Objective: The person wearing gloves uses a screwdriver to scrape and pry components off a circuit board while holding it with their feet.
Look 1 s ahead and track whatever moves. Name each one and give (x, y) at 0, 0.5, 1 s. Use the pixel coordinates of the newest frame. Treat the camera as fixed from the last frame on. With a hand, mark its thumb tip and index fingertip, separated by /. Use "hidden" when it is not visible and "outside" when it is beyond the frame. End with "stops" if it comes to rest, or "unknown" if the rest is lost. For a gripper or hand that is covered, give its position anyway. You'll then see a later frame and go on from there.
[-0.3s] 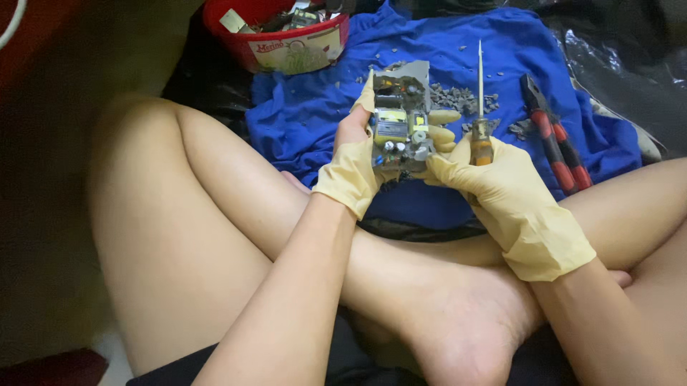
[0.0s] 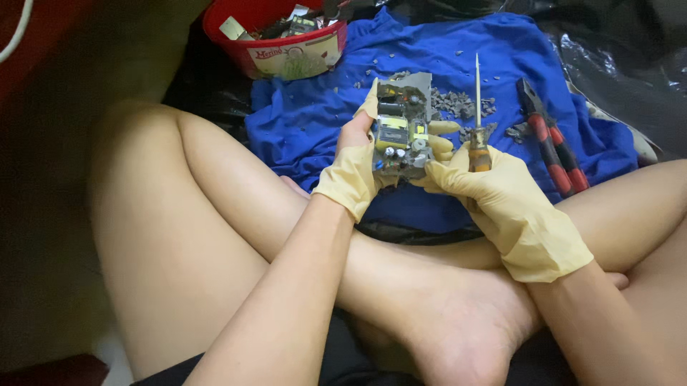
screwdriver with amber handle: (479, 128) (478, 128) (492, 121)
left hand: (382, 94)/(430, 115) (381, 92)/(444, 116) (409, 96)/(414, 101)
right hand: (429, 172)/(427, 143) (431, 166)/(424, 135) (423, 160)/(450, 164)

